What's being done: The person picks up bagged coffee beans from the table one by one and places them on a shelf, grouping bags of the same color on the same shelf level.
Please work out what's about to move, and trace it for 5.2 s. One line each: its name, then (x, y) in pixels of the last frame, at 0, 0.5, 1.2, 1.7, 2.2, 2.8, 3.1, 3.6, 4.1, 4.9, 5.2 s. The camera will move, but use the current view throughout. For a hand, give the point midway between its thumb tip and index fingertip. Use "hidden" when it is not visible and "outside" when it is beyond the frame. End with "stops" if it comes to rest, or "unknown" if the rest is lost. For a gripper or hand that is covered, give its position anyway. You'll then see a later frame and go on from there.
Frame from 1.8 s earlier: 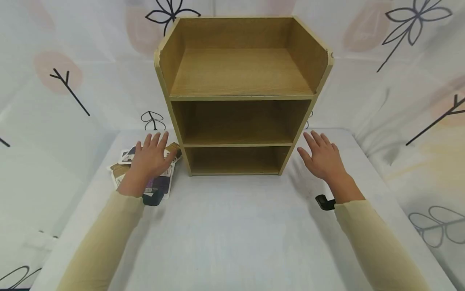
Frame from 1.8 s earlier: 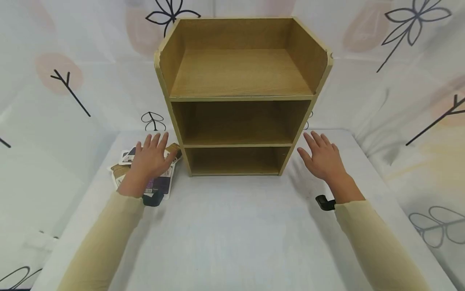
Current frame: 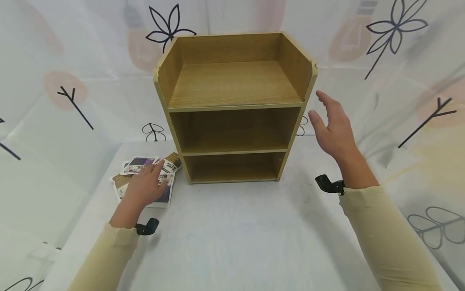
purple and white coffee bag: (161, 192) (161, 192) (161, 192) (161, 192) (161, 192) (159, 190) (160, 190) (158, 184) (157, 181) stops
left hand: (170, 171) (170, 181) (170, 191) (169, 198) (170, 200) (172, 203) (173, 205) (165, 197) (166, 192) (161, 191) (156, 187)
right hand: (322, 100) (325, 90) (322, 81) (320, 77) (317, 74) (315, 76) (314, 78) (314, 72) (313, 64) (310, 65) (309, 66)

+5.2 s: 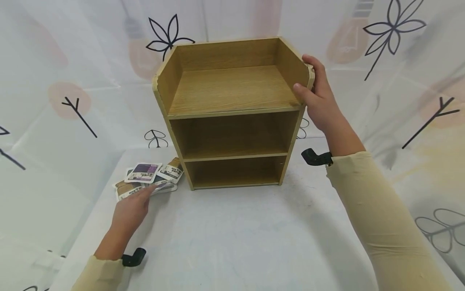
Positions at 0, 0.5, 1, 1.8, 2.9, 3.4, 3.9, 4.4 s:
purple and white coffee bag: (155, 186) (151, 184) (149, 179) (150, 168) (164, 151) (171, 142) (176, 133) (180, 125)
left hand: (158, 193) (152, 188) (148, 182) (145, 174) (151, 159) (156, 150) (160, 141) (162, 133)

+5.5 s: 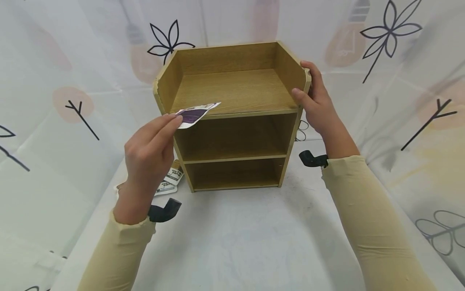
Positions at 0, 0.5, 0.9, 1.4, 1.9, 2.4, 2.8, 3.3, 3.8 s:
purple and white coffee bag: (195, 115) (196, 116) (199, 112) (201, 107) (203, 103) (203, 100) (205, 97) stops
left hand: (182, 121) (194, 123) (201, 121) (208, 116) (210, 111) (211, 109) (212, 107) (212, 104) (213, 103)

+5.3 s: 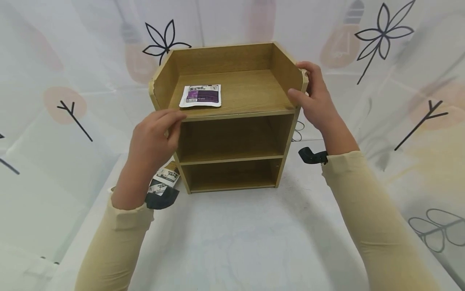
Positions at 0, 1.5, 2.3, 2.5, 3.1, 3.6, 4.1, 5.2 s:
left hand: (188, 118) (159, 143) (151, 158) (150, 161) (149, 171) (149, 176) stops

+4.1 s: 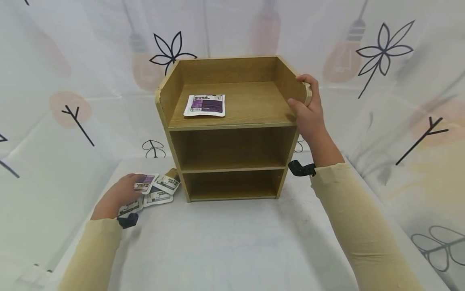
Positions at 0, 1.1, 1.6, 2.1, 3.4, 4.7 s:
purple and white coffee bag: (144, 183) (145, 180) (145, 176) (143, 171) (136, 160) (123, 148)
left hand: (149, 186) (149, 186) (144, 180) (141, 173) (129, 161) (110, 146)

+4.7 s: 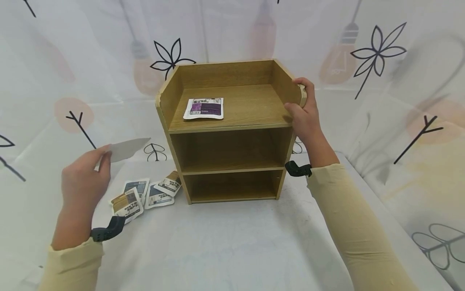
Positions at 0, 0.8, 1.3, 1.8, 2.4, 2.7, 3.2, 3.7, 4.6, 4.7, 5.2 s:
purple and white coffee bag: (125, 150) (116, 135) (111, 127) (108, 122) (120, 118) (132, 115) (170, 115) (198, 113) (230, 113) (233, 113) (242, 116)
left hand: (113, 148) (95, 135) (87, 131) (83, 127) (93, 122) (105, 120) (149, 119) (182, 116) (216, 115) (220, 115) (234, 116)

